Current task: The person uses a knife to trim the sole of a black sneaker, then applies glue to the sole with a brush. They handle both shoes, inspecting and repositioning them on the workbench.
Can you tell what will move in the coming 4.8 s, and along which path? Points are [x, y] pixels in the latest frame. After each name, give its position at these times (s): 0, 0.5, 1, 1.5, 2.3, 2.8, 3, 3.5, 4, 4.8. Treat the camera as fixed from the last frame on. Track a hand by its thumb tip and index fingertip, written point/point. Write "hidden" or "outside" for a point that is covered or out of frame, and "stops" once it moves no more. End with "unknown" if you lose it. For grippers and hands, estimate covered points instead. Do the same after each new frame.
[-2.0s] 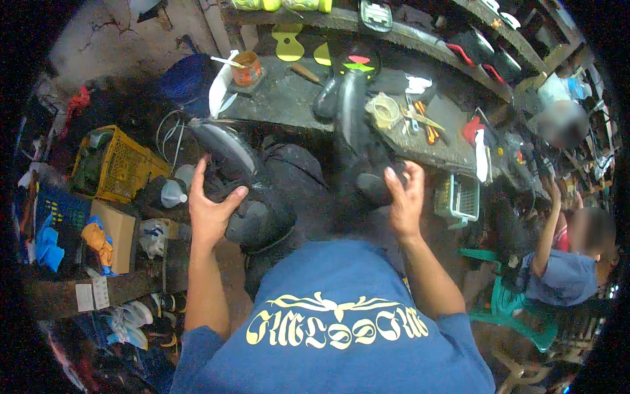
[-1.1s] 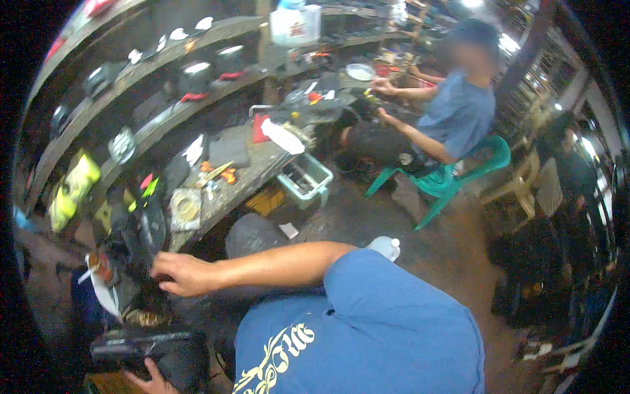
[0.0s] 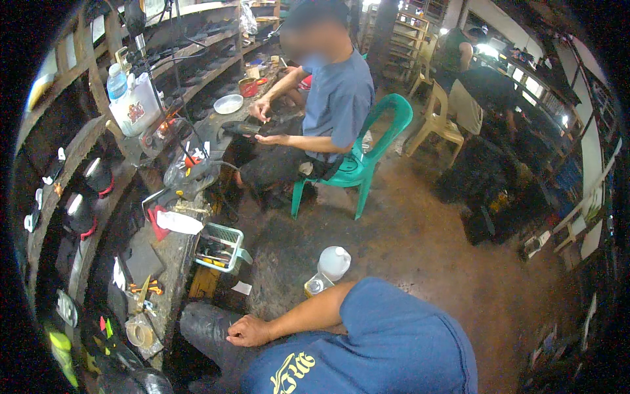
black lace-up sneaker: [150, 384] outside outside outside [119, 366] outside outside [161, 301] [169, 300] [148, 309]
left hand: [164, 353]/[147, 353] [161, 357]/[147, 353] [160, 362]/[147, 355] [155, 379]/[144, 369] [141, 391]/[111, 384] unknown
right hand: [229, 339]/[240, 336] [227, 336]/[238, 333] [229, 337]/[238, 334] [230, 337]/[238, 334] [149, 334]/[148, 375] [171, 275]/[174, 289] [214, 306]/[204, 287] [212, 308]/[200, 329] [219, 298]/[228, 312] [194, 328]/[189, 323]

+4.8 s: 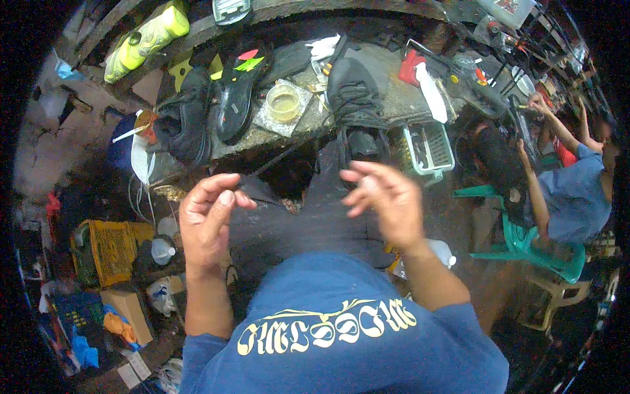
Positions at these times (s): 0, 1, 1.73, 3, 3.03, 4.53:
black lace-up sneaker: [356, 108] [364, 120] [361, 122] [352, 108] [353, 104] [357, 127]
left hand: [231, 194]/[234, 173] [338, 126]/[346, 115] [360, 146]/[351, 134] [369, 138]/[371, 116] [367, 143]/[373, 121] [296, 44]/[314, 39]
right hand: [367, 178]/[358, 163] [405, 167]/[395, 158] [400, 136]/[395, 129] [381, 139]/[385, 130] [378, 146]/[381, 137] [342, 97]/[350, 93]

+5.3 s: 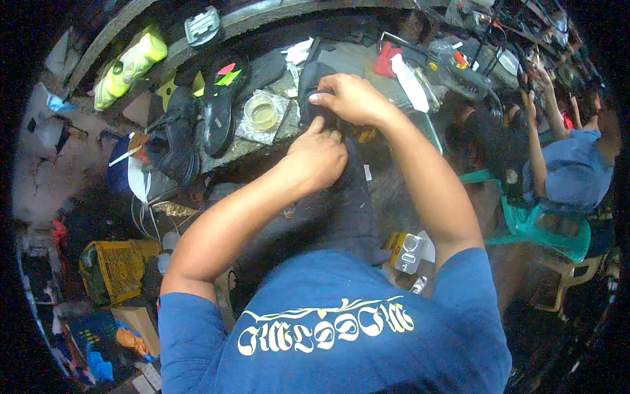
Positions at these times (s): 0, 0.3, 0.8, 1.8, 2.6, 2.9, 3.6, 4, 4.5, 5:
black lace-up sneaker: [327, 120] [324, 117] [326, 134] [331, 134] [328, 133] [327, 134] [330, 135] [328, 129] [328, 133] [328, 135]
left hand: [333, 161]/[329, 158] [327, 172]/[343, 143] [322, 169]/[298, 128] [311, 147]/[303, 138] [317, 145]/[313, 137] [317, 148]/[312, 132] [324, 112]/[316, 110] [326, 108]/[323, 113] [329, 107]/[328, 113] [328, 113]/[329, 114]
right hand: [312, 101]/[323, 94] [321, 109]/[330, 100] [322, 115]/[331, 112] [330, 119]/[338, 114] [335, 131]/[339, 131] [325, 122]/[328, 125] [357, 176]/[361, 150] [340, 156]/[339, 152] [319, 201]/[309, 186] [346, 142]/[351, 137]

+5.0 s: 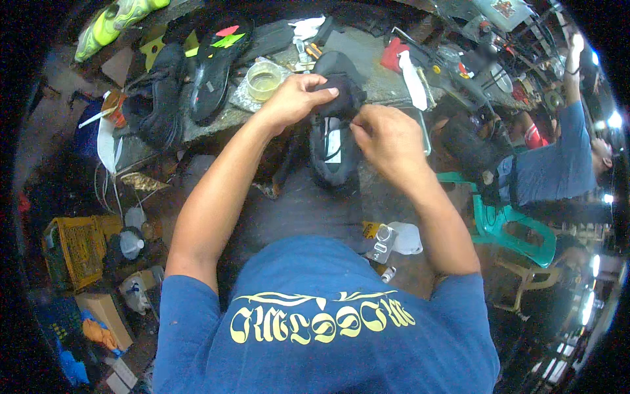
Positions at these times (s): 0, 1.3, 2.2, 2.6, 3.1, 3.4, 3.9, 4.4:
black lace-up sneaker: [335, 116] [328, 109] [332, 102] [327, 99] [328, 99] [332, 100] [337, 104] [332, 94]
left hand: [337, 94]/[335, 95] [303, 122]/[304, 113] [311, 136]/[314, 124] [307, 130]/[312, 119] [316, 123]/[300, 91] [308, 114]/[302, 86] [321, 93]/[323, 97] [324, 98]/[326, 92]
right hand: [355, 126]/[361, 123] [311, 137]/[315, 136] [334, 134]/[337, 124] [320, 112]/[328, 98] [317, 108]/[321, 95] [327, 113]/[332, 96] [313, 140]/[329, 112] [323, 121]/[325, 122]

